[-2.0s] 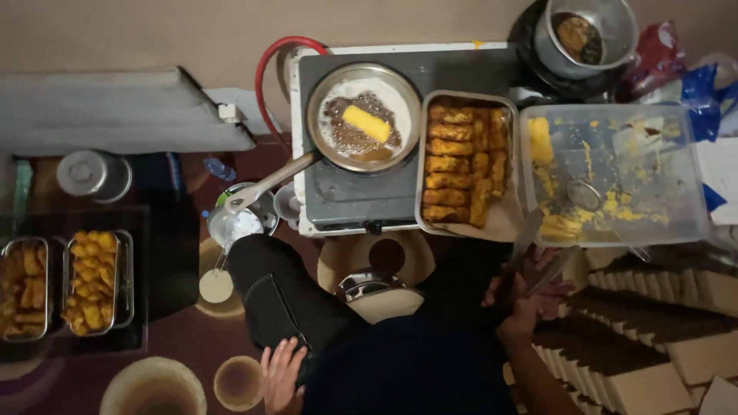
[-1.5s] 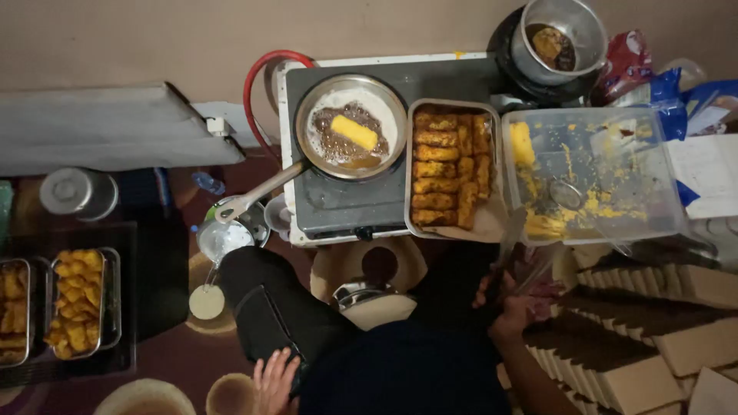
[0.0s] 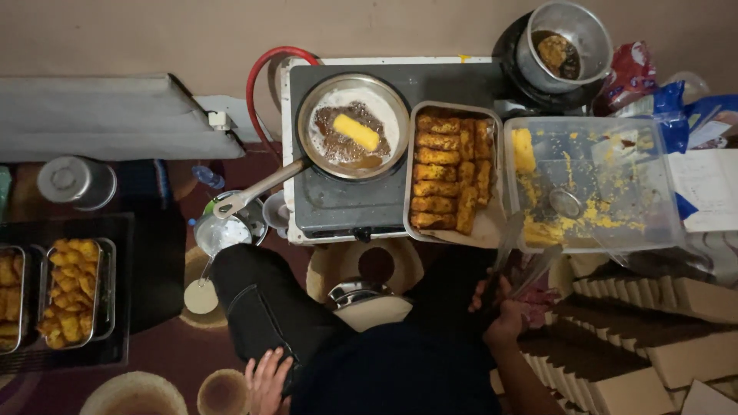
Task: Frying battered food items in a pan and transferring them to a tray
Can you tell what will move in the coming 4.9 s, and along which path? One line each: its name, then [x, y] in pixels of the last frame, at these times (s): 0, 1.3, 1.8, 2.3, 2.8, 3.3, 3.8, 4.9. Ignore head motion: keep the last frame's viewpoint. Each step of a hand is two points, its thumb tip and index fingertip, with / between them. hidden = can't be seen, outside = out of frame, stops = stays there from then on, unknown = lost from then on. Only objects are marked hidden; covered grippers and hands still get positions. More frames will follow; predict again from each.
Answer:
metal tongs with black grips: [517, 263] [520, 263] [512, 256] [402, 147] [395, 146] [394, 134] [379, 128] [371, 131]
yellow breaded roll: [356, 131] [356, 131] [356, 131] [356, 131] [362, 130] [364, 127] [357, 121] [345, 121]
left hand: [298, 396]/[290, 357] [295, 399]/[291, 357] [297, 397]/[293, 354] [284, 408]/[287, 365] stops
right hand: [508, 296]/[490, 269] [501, 298]/[491, 276] [497, 285]/[492, 268] [432, 175]/[446, 161] [416, 166]/[430, 139] [425, 155]/[434, 126] [396, 143]/[408, 130] [385, 147]/[402, 147]

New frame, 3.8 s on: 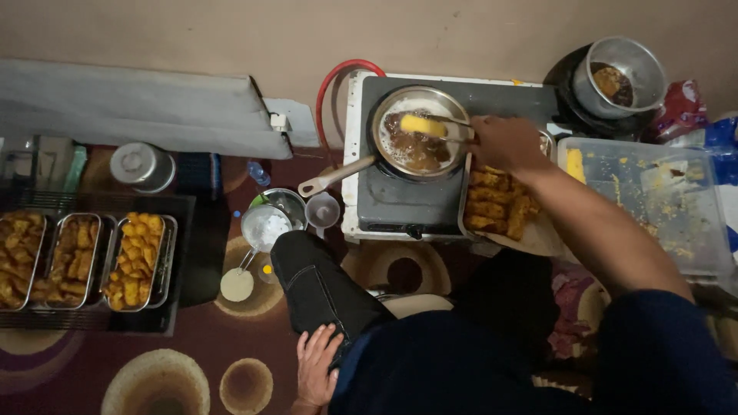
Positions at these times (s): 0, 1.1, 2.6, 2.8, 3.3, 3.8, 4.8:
metal tongs with black grips: [450, 129] [442, 130] [445, 140] [461, 120] [448, 146] [543, 199] [514, 221]
right hand: [464, 144]/[476, 133] [456, 146]/[469, 148] [457, 153]/[474, 150] [482, 139]/[497, 133] [470, 174]/[486, 159] [540, 242]/[551, 224] [517, 241]/[550, 218]

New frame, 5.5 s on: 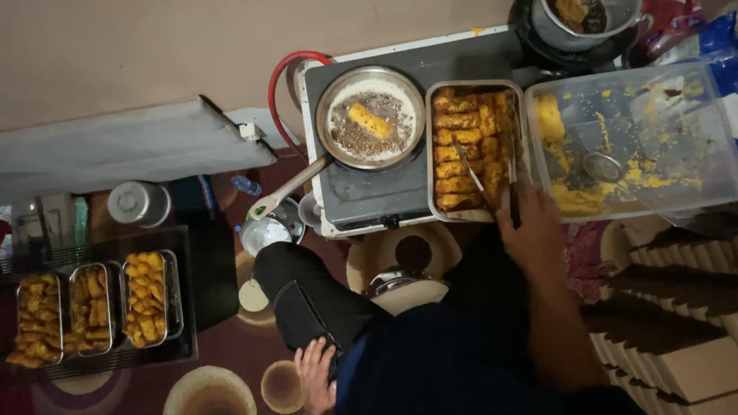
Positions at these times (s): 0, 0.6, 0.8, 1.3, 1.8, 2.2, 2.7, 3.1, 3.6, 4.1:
right hand: [502, 208]/[521, 176] [518, 336]/[519, 345] [537, 316]/[511, 322] [555, 301]/[510, 318] stops

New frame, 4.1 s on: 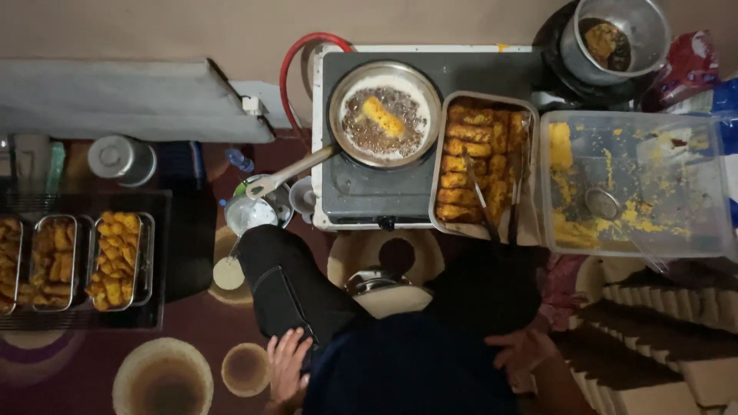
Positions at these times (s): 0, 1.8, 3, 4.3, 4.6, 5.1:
metal tongs with black grips: [497, 196] [497, 196] hidden [472, 154] [423, 136] [414, 123]
left hand: [311, 377]/[312, 338] [423, 263]/[406, 197] [428, 291]/[431, 255] [359, 289]/[350, 276] [350, 292]/[344, 287] [362, 285]/[351, 265]
right hand: [533, 325]/[487, 339] [442, 274]/[436, 239] [549, 255]/[500, 201] [475, 198]/[496, 172] [446, 171]/[455, 145] [438, 152]/[446, 126]

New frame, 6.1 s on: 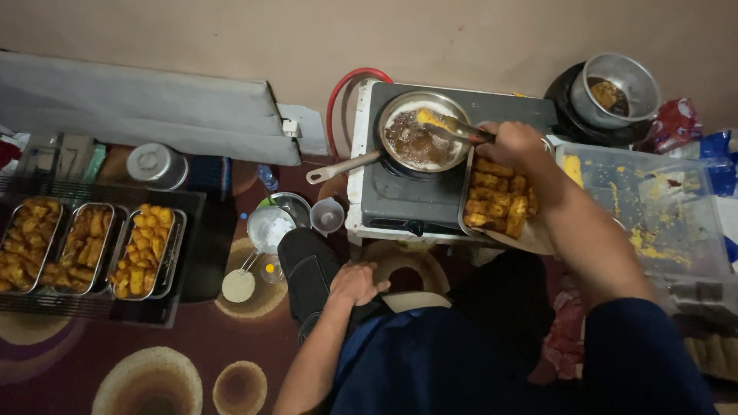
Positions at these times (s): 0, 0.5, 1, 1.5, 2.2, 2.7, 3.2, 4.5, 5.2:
metal tongs with black grips: [459, 130] [454, 150] [455, 146] [444, 140] [442, 137] [460, 121] [471, 109] [461, 136] [479, 151]
yellow breaded roll: [432, 120] [427, 136] [423, 142] stops
right hand: [476, 147]/[480, 132] [469, 172]/[473, 148] [479, 169]/[481, 141] [464, 159]/[465, 136] [462, 155]/[461, 136] [475, 144]/[486, 124] [485, 143]/[496, 117] [479, 161]/[491, 137] [482, 180]/[497, 162]

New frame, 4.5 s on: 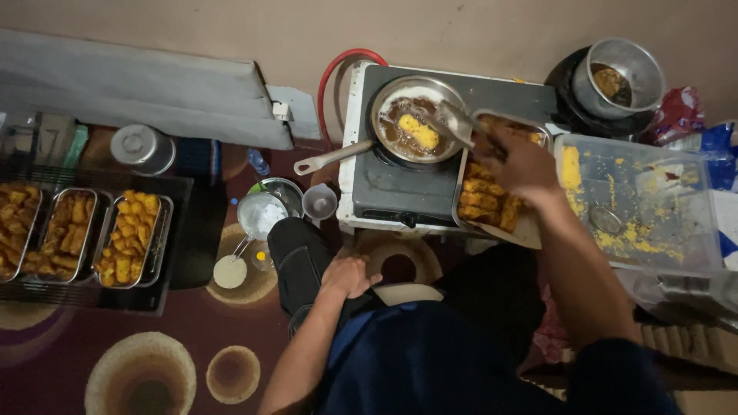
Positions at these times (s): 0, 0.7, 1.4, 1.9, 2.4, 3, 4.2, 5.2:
metal tongs with black grips: [459, 127] [477, 142] [542, 97] [499, 134] [536, 162] [582, 216] [450, 140] [452, 120]
yellow breaded roll: [419, 131] [419, 131] [419, 131] [419, 131] [419, 131] [419, 131] [419, 131] [425, 113]
left hand: [377, 273]/[368, 258] [380, 275]/[364, 272] [381, 276]/[368, 264] [378, 276]/[364, 276] [366, 282]/[359, 282] [384, 278]/[367, 275] [374, 279]/[366, 274] [382, 280]/[369, 268]
right hand: [476, 154]/[490, 128] [479, 173]/[494, 155] [525, 166]/[526, 157] [518, 162]/[510, 170] [553, 190]/[546, 197] [601, 233]/[592, 234] [470, 167]/[482, 142] [473, 144]/[486, 122]

